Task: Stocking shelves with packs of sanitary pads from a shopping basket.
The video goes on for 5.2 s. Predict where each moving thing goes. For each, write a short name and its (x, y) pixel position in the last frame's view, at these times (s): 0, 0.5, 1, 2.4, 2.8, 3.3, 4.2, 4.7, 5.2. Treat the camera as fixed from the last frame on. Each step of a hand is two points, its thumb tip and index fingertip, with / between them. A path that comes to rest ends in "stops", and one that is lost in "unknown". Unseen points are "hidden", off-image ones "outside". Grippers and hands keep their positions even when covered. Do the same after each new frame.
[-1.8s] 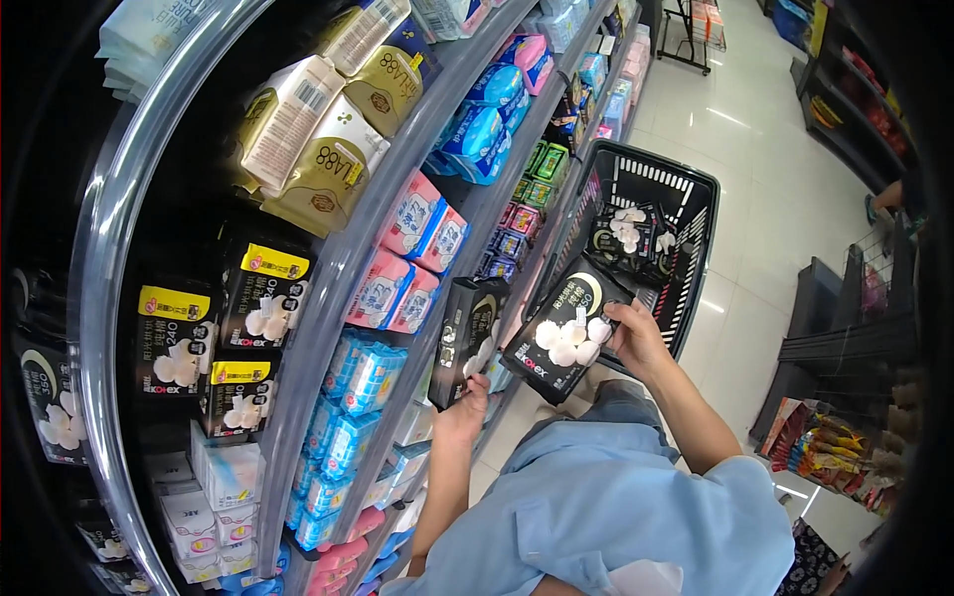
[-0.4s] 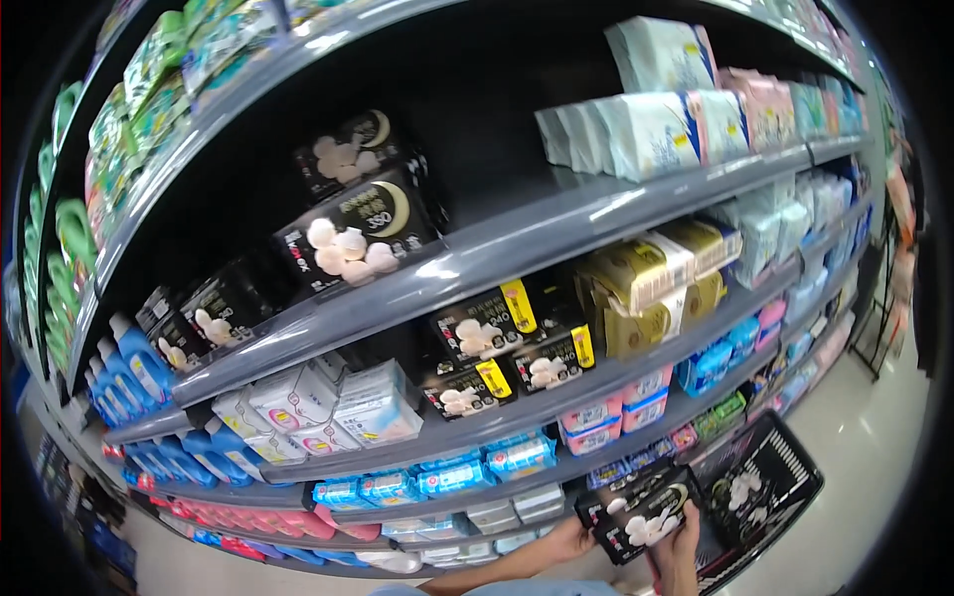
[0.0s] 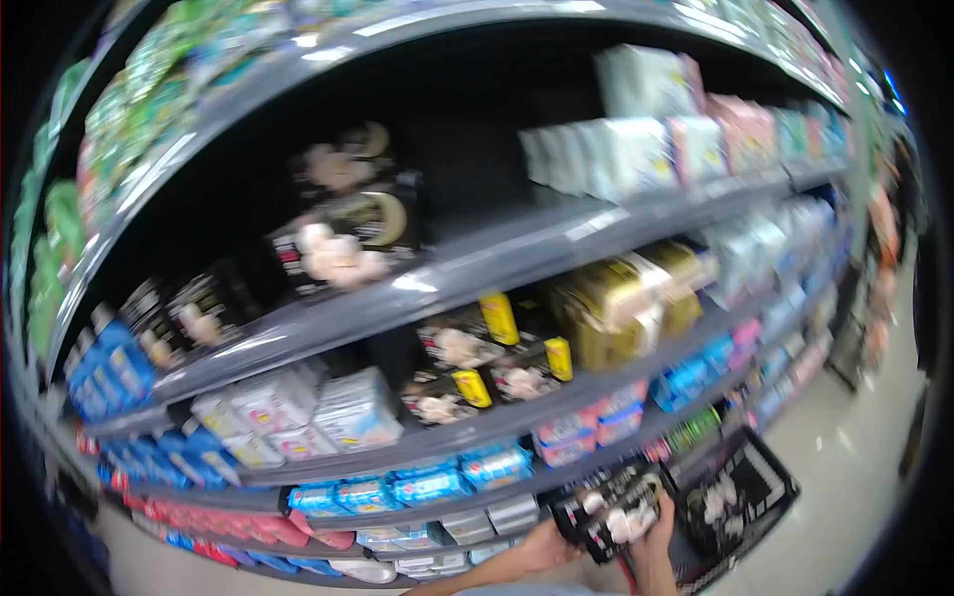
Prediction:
black Kotex 350 pad pack: (625, 516) (615, 512) (619, 501) (599, 513) (602, 514) (599, 520) (596, 526) (590, 527) (587, 512)
black Kotex 350 pad pack: (587, 502) (596, 485) (600, 479) (586, 491) (589, 493) (582, 497) (578, 504) (570, 505) (569, 486)
small black cotton-print pad pack: (715, 505) (715, 505) (715, 505) (722, 485) (719, 495) (736, 485) (736, 485) (736, 485) hidden
small black cotton-print pad pack: (729, 485) (729, 485) (729, 485) (729, 485) (729, 485) (729, 485) (734, 473) (654, 531) hidden
left hand: (569, 511)/(591, 510) (582, 524)/(578, 502) (591, 512)/(586, 500) (586, 521)/(580, 515) (588, 522)/(582, 516) (583, 527)/(577, 519) (580, 531)/(573, 526) (573, 535)/(568, 527) (564, 530)/(546, 505)
right hand: (663, 493)/(646, 481) (647, 499)/(644, 493) (657, 492)/(649, 486) (701, 521)/(710, 524) (679, 537)/(679, 541) (693, 536)/(700, 536) (731, 488)/(737, 486) (659, 531)/(654, 519) (652, 495)/(654, 441)

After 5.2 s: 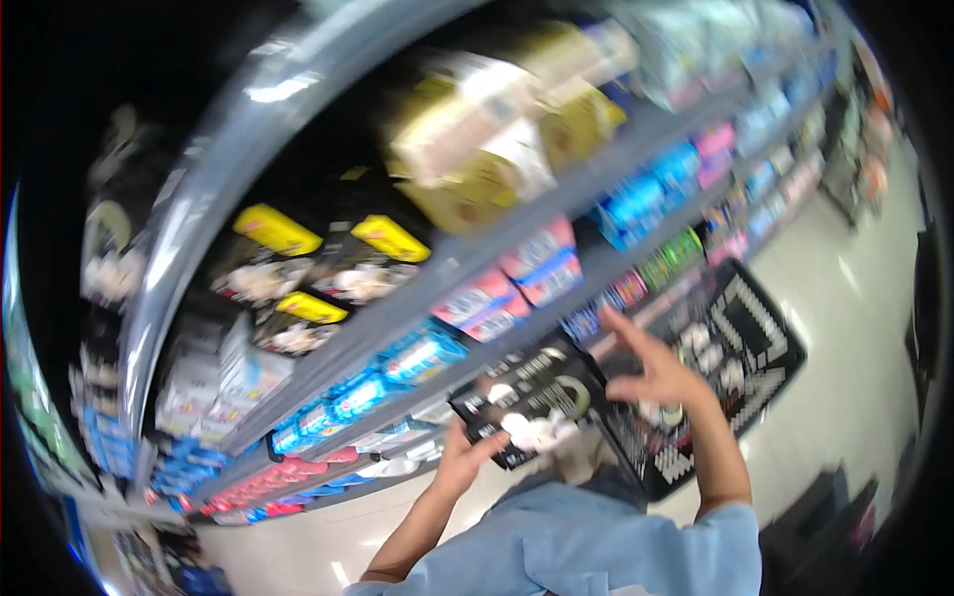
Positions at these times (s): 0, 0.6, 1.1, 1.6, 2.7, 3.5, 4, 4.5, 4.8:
black Kotex 350 pad pack: (534, 410) (62, 322) (71, 205) (75, 211) (95, 177) (96, 174) (89, 182) (117, 166) (107, 202)
black Kotex 350 pad pack: (507, 378) hidden (39, 187) (43, 193) hidden hidden hidden hidden hidden
left hand: (504, 438)/(485, 403) (84, 364)/(41, 310) (64, 246)/(41, 240) (80, 258)/(58, 236) (61, 228)/(91, 199) (67, 227)/(94, 210) (66, 232)/(95, 208) (77, 221)/(93, 196) (72, 195)/(85, 172)

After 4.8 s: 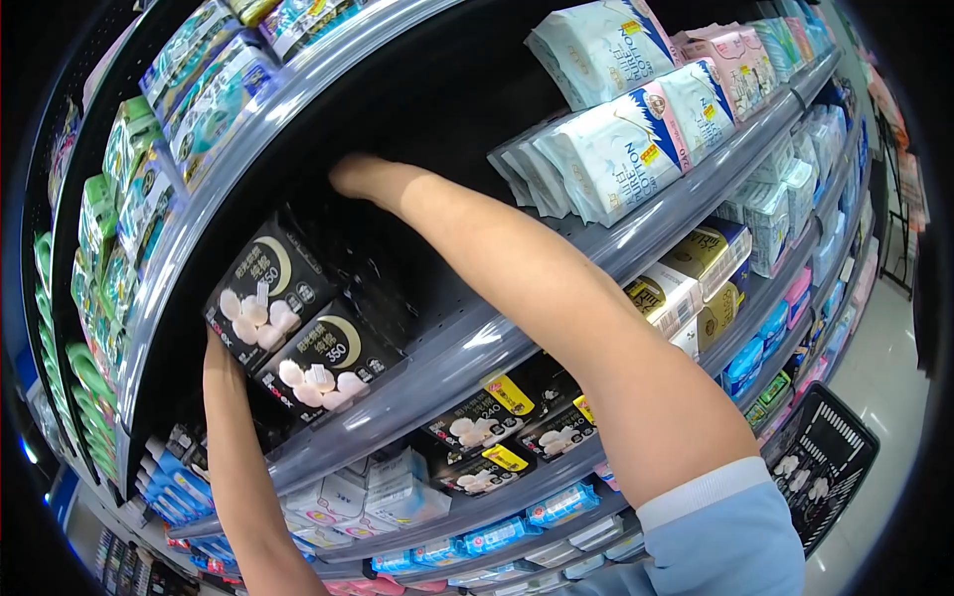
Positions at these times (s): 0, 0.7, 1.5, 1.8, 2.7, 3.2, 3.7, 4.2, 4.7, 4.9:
black Kotex 350 pad pack: (265, 295) (261, 294) (248, 302) (250, 300) (248, 300) (231, 325) (261, 290) (268, 287) (308, 261) (309, 256)
black Kotex 350 pad pack: hidden hidden (318, 238) (316, 231) (314, 234) (280, 258) (321, 224) (328, 216) hidden hidden
left hand: (225, 267)/(244, 253) (221, 280)/(237, 268) (185, 290)/(223, 277) (187, 291)/(224, 279) (185, 293)/(227, 281) (174, 308)/(217, 292) (185, 295)/(233, 282) (191, 298)/(238, 280) (202, 287)/(263, 272) (204, 286)/(263, 270)
right hand: (329, 176)/(325, 180) (286, 206)/(291, 214) (309, 233)/(313, 228) (329, 217)/(327, 227) (314, 207)/(304, 218) (315, 226)/(315, 223) (319, 214)/(314, 216) (316, 184)/(329, 202) (267, 228)/(302, 202) (261, 259)/(301, 212)

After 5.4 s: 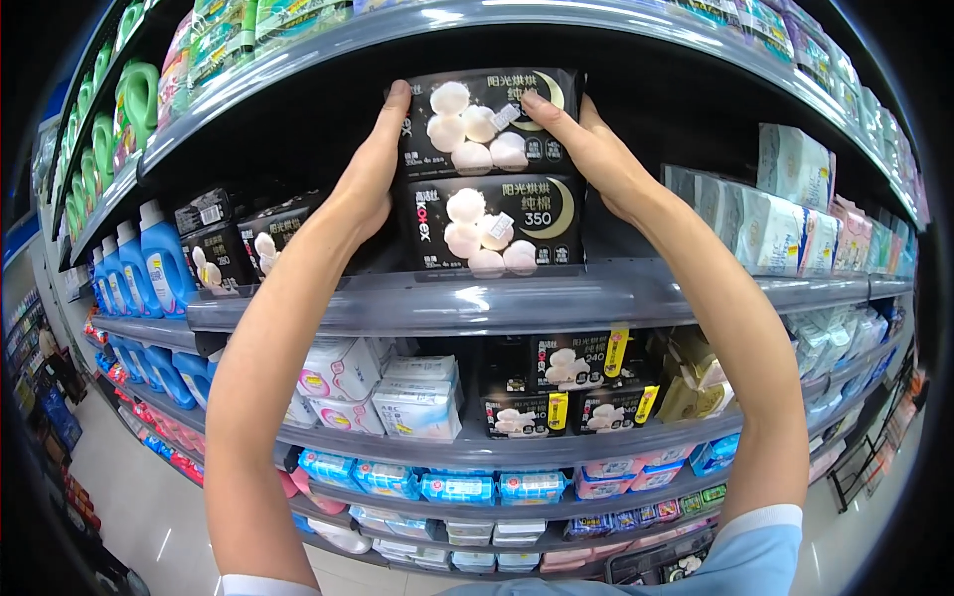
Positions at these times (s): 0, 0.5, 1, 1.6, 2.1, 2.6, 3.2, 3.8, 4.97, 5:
black Kotex 350 pad pack: (489, 124) (485, 116) (476, 114) (431, 105) hidden hidden hidden hidden hidden hidden
small black cotton-print pad pack: hidden outside outside outside outside outside outside outside (669, 563) (663, 576)
left hand: (403, 84)/(455, 111) (410, 91)/(458, 113) (403, 107)/(374, 121) (531, 568)/(542, 547) outside/(520, 593) outside outside outside outside/(518, 595) outside
right hand: (531, 105)/(550, 100) (531, 116)/(555, 113) (597, 149)/(634, 125) (702, 547)/(703, 538) outside outside outside outside (672, 581)/(685, 575) (664, 592)/(677, 586)

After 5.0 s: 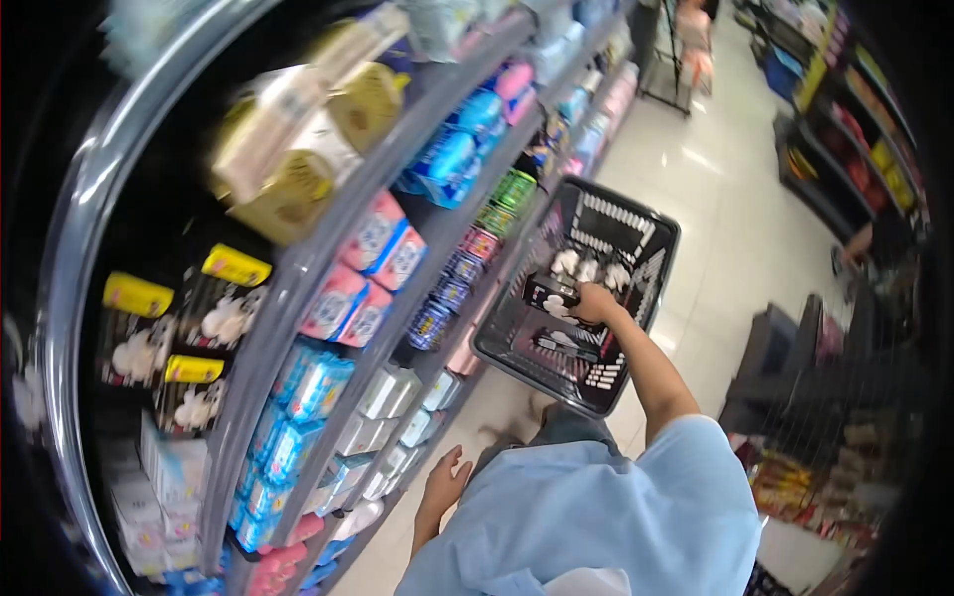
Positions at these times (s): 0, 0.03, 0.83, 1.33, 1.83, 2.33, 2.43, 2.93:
small black cotton-print pad pack: (565, 343) (565, 343) (565, 343) (565, 343) (566, 321) (568, 320) (568, 312) (505, 244)
small black cotton-print pad pack: (553, 298) (564, 309) (569, 353) (568, 348) (575, 326) (577, 323) (575, 316) (535, 325)
left hand: (475, 458)/(463, 440) (476, 463)/(464, 445) (484, 479)/(472, 465) (470, 488)/(459, 474) (471, 461)/(462, 444) (473, 459)/(465, 442) (476, 449)/(469, 429) (533, 336)/(511, 298)
right hand: (575, 311)/(583, 294) (581, 322)/(588, 307) (571, 365)/(566, 348) (575, 355)/(569, 335) (575, 352)/(587, 320) (580, 360)/(593, 329) (578, 354)/(591, 323) (569, 331)/(564, 292)

